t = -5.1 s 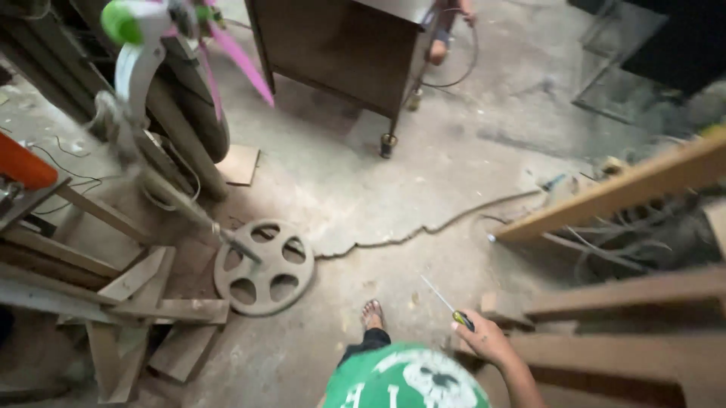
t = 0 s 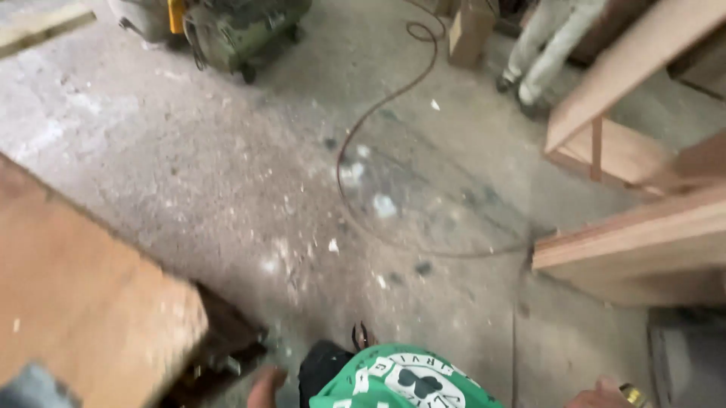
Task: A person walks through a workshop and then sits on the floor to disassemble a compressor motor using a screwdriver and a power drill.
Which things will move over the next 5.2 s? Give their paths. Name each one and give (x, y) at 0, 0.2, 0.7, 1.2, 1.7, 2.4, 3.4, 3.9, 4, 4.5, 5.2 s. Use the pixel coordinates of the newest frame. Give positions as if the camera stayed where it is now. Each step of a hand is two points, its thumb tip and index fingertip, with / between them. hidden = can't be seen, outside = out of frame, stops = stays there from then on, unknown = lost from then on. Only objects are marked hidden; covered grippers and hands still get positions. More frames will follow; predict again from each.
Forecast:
screwdriver with black and yellow handle: hidden hidden (562, 286) (576, 247) (358, 129) (234, 61) (175, 34) (166, 14) (164, 12) (167, 22) (196, 15)
left hand: (291, 354)/(289, 361) (306, 316)/(302, 319) (383, 199)/(406, 169) (208, 246)/(200, 241) (187, 178)/(181, 181) (152, 135)/(157, 141) (116, 39)/(116, 46) outside outside outside outside

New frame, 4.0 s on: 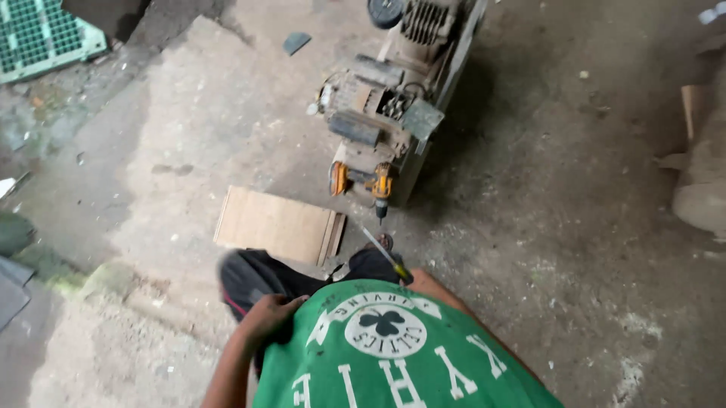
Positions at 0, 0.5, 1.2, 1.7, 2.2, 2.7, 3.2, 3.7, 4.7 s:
screwdriver with black and yellow handle: (398, 267) (382, 263) (386, 195) (382, 213) (379, 188) (390, 187) (389, 183) (398, 188) (355, 190)
left hand: (311, 295)/(298, 317) (351, 173)/(354, 147) (365, 149)/(376, 125) (371, 132)/(379, 115) (371, 140)/(378, 117) (378, 138)/(379, 117) (381, 137)/(381, 117) (379, 137)/(380, 118) (350, 165)/(360, 159)
right hand: (398, 281)/(403, 283) (368, 273)/(372, 273) (384, 203)/(395, 192) (378, 218)/(391, 211) (370, 197)/(382, 187) (386, 197)/(394, 184) (383, 195)/(393, 180) (395, 203)/(403, 183) (347, 202)/(361, 188)

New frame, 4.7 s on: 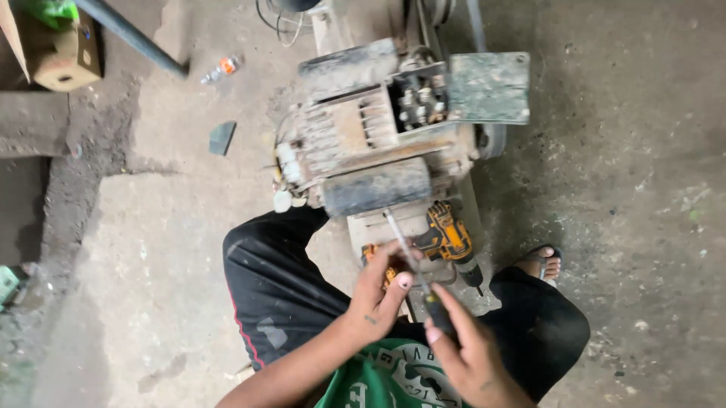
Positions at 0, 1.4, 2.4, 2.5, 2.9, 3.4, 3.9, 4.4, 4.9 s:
screwdriver with black and yellow handle: (428, 295) (331, 247) (342, 258) (342, 272) (314, 285) (351, 289) (352, 285) (349, 277) (391, 298)
dusty gray cylindrical capacitor: (377, 187) (377, 187) (377, 187) (377, 187) (377, 187) (377, 187) (396, 173) (399, 170) (408, 160)
left hand: (406, 271)/(411, 245) (326, 259)/(338, 239) (335, 270)/(339, 245) (340, 272)/(348, 262) (313, 264)/(314, 299) (356, 218)/(336, 177) (406, 160)/(402, 147) (396, 159)/(397, 152) (405, 154)/(413, 138)
right hand: (432, 329)/(435, 285) (361, 157)/(373, 133) (346, 310)/(330, 290) (344, 316)/(323, 317) (321, 315)/(301, 335) (357, 319)/(341, 324) (358, 309)/(348, 306) (349, 307)/(338, 310) (393, 327)/(386, 320)

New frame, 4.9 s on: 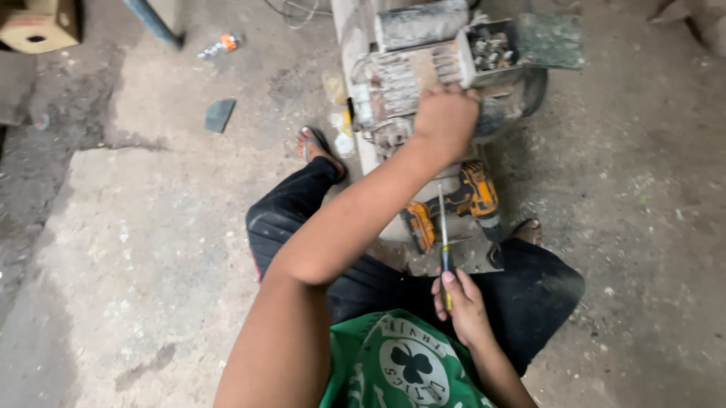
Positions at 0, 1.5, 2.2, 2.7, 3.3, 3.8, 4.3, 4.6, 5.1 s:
screwdriver with black and yellow handle: (445, 249) (536, 183) (527, 181) (523, 189) (520, 194) (479, 209) (463, 207) (450, 209) (443, 205)
dusty gray cylindrical capacitor: (459, 122) (436, 139) (436, 136) (428, 138) (446, 128) (415, 45) (301, 164) (390, 218) (375, 222)
left hand: (462, 113)/(467, 101) (447, 150)/(450, 112) (444, 150)/(449, 113) (440, 156)/(440, 118) (452, 148)/(463, 98) (437, 56)/(429, 45) (311, 172)/(286, 134) (404, 243)/(415, 217) (397, 246)/(358, 200)
right hand: (450, 274)/(439, 272) (540, 214)/(529, 189) (533, 213)/(514, 190) (520, 215)/(493, 200) (501, 220)/(504, 200) (475, 219)/(477, 204) (470, 223)/(478, 209) (457, 237)/(465, 222) (438, 236)/(450, 224)

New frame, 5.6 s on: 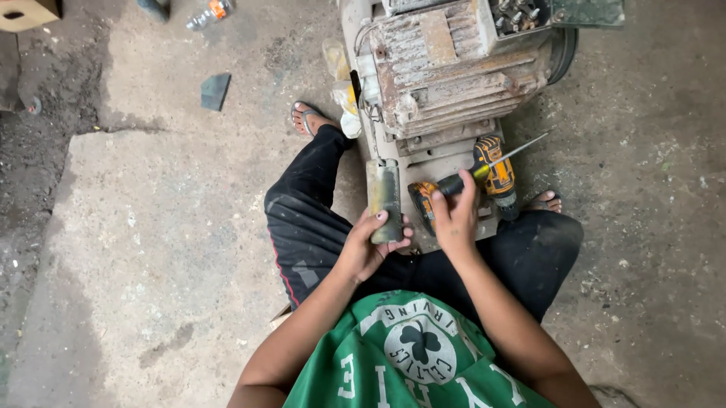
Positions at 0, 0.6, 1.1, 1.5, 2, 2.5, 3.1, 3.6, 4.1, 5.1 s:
screwdriver with black and yellow handle: (481, 171) (464, 150) (464, 152) (547, 114) (441, 47) (418, 23) stops
dusty gray cylindrical capacitor: (385, 202) (379, 200) (383, 194) (391, 197) (389, 202) (391, 199) (405, 201) (398, 194) stops
left hand: (384, 214)/(393, 202) (389, 215)/(387, 194) (394, 208)/(388, 190) (400, 213)/(398, 191) (396, 221)/(400, 202) (399, 215)/(401, 197) (368, 157)/(398, 153) (389, 154)/(400, 156) (387, 147)/(402, 153) (379, 154)/(399, 148)
right hand: (437, 194)/(461, 172) (450, 162)/(456, 146) (453, 152)/(458, 144) (552, 103)/(547, 94) outside/(441, 14) unknown

